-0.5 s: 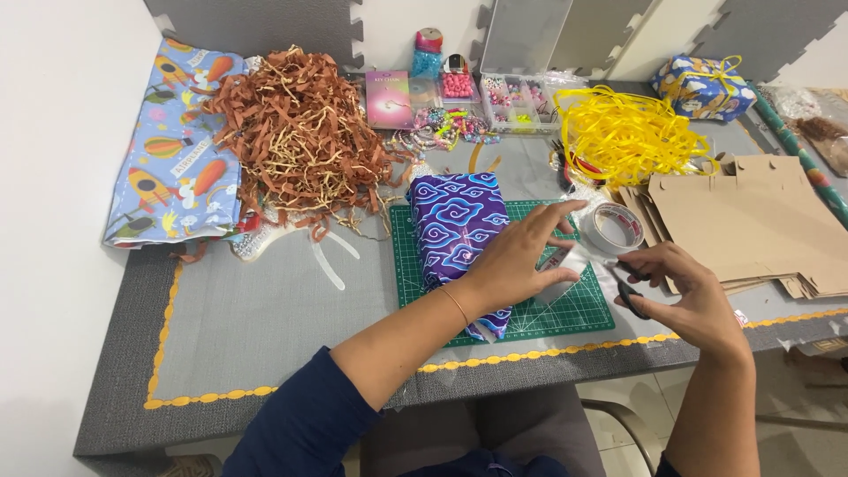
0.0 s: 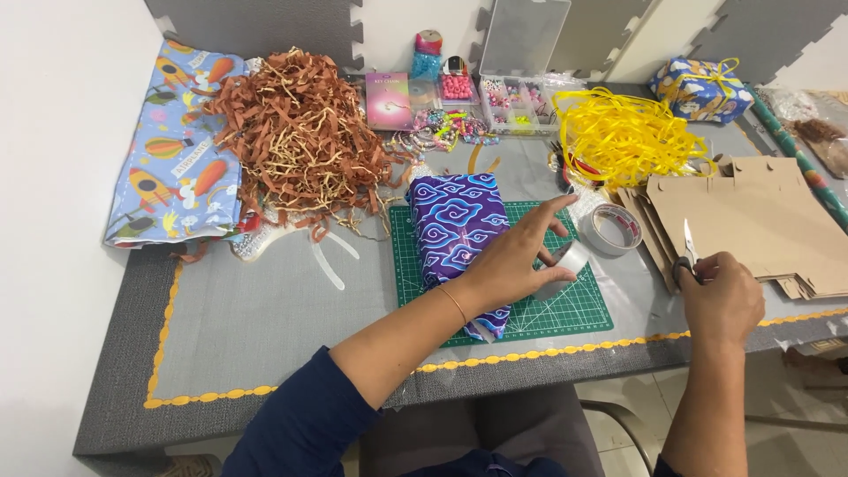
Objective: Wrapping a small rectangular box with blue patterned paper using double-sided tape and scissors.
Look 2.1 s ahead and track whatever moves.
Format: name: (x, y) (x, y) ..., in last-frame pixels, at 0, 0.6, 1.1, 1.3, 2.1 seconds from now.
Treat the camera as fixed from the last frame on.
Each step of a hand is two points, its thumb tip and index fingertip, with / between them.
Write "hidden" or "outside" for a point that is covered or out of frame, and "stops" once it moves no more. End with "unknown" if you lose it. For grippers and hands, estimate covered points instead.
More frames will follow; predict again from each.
white double-sided tape roll: (562, 270) (566, 272) (639, 275) (648, 277) (681, 282)
left hand: (572, 281)/(576, 201) (578, 279)/(580, 206) (572, 273)/(577, 221) (574, 301)/(583, 248) (501, 293)/(505, 240)
right hand: (685, 273)/(697, 274) (588, 271)/(594, 228) (666, 269)/(677, 266) (663, 254)/(678, 243) (572, 297)/(580, 286)

